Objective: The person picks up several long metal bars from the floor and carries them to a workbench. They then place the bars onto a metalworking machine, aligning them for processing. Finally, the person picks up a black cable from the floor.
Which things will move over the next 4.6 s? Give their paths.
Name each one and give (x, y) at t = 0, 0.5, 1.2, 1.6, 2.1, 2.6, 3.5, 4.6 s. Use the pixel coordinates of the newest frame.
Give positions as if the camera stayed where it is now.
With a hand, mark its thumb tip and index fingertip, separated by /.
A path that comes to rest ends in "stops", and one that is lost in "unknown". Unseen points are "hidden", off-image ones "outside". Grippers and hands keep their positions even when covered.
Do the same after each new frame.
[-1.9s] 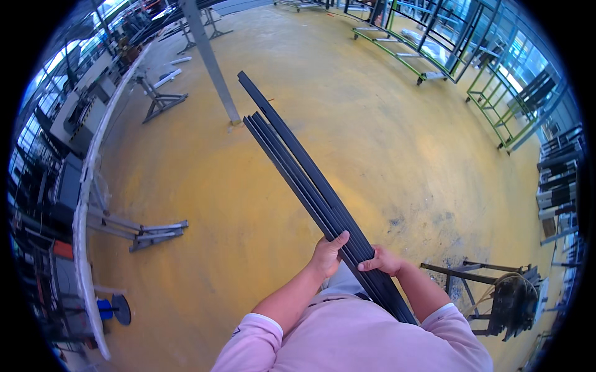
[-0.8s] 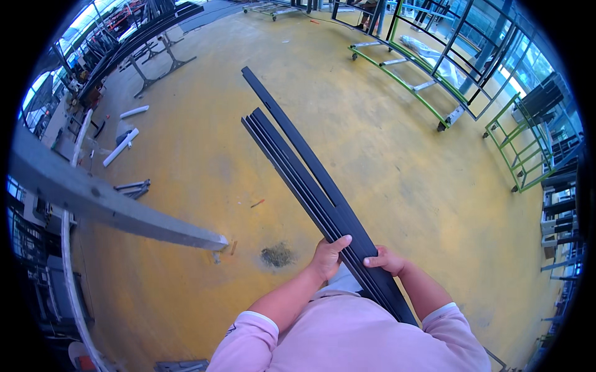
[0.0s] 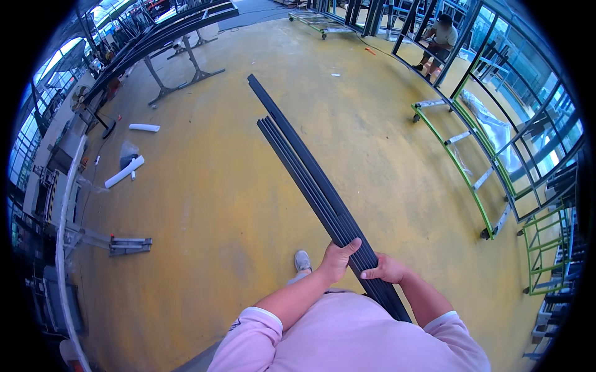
bundle of long dark metal bars: (337, 219) (303, 103) (298, 46) (306, 36) (303, 32) (291, 32) (277, 12) (255, 6)
left hand: (357, 241)/(357, 235) (323, 113)/(323, 114) (305, 46)/(306, 49) (246, 56)/(244, 58) (258, 59)/(257, 62) (243, 27)/(242, 28) (245, 9)/(245, 12) (237, 2)/(236, 3)
right hand: (360, 277)/(358, 265) (321, 131)/(334, 117) (312, 53)/(314, 52) (308, 37)/(308, 40) (303, 35)/(304, 36) (293, 30)/(295, 32) (279, 12)/(281, 13) (260, 4)/(261, 5)

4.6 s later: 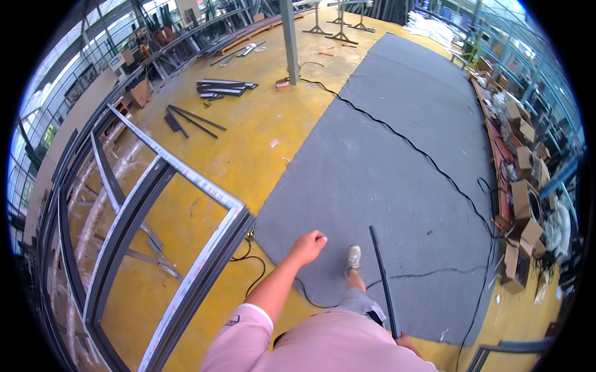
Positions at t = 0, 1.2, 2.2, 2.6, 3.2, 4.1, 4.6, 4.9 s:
bundle of long dark metal bars: (388, 298) (301, 110) (256, 108) (255, 116) stops
left hand: (325, 240)/(321, 240) (229, 124)/(229, 130) (226, 103)/(225, 105) (224, 100)/(222, 103) (229, 98)/(227, 100) (202, 92)/(203, 93) (245, 91)/(246, 94) (251, 84)/(252, 86)
right hand: (391, 342)/(396, 335) (311, 100)/(313, 99) (259, 96)/(257, 94) (260, 107)/(259, 101) (259, 106)/(260, 103) (269, 76)/(271, 80) (295, 71)/(296, 75) (316, 75)/(317, 79)

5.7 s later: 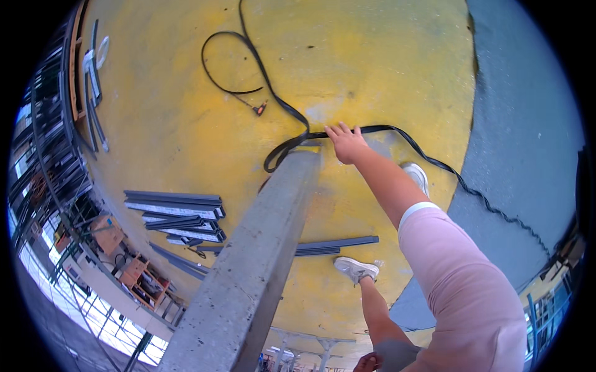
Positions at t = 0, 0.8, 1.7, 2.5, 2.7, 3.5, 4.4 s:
long thick black cable: (405, 136) (481, 312) (452, 359) (444, 356) outside outside outside
left hand: (371, 358)/(373, 353) outside outside outside outside outside outside
right hand: (335, 144)/(330, 130) (493, 371)/(497, 367) outside outside outside outside outside

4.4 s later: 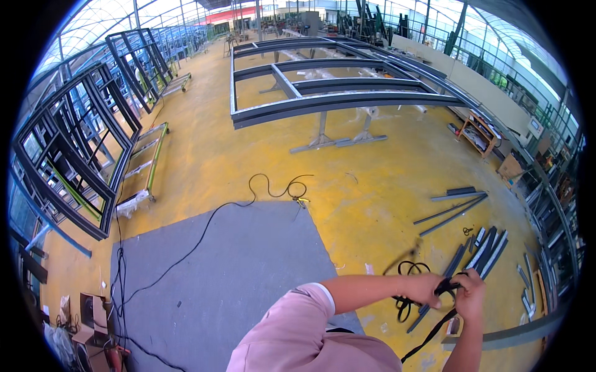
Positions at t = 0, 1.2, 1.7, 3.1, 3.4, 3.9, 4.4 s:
long thick black cable: (443, 286) (417, 148) (412, 314) (423, 296) (413, 296) (378, 168) (431, 223)
left hand: (442, 300)/(443, 293) (417, 157)/(414, 148) (438, 310)/(424, 318) (427, 314)/(442, 296) (436, 290)/(439, 281) (347, 71)/(343, 73) (354, 182)/(356, 182)

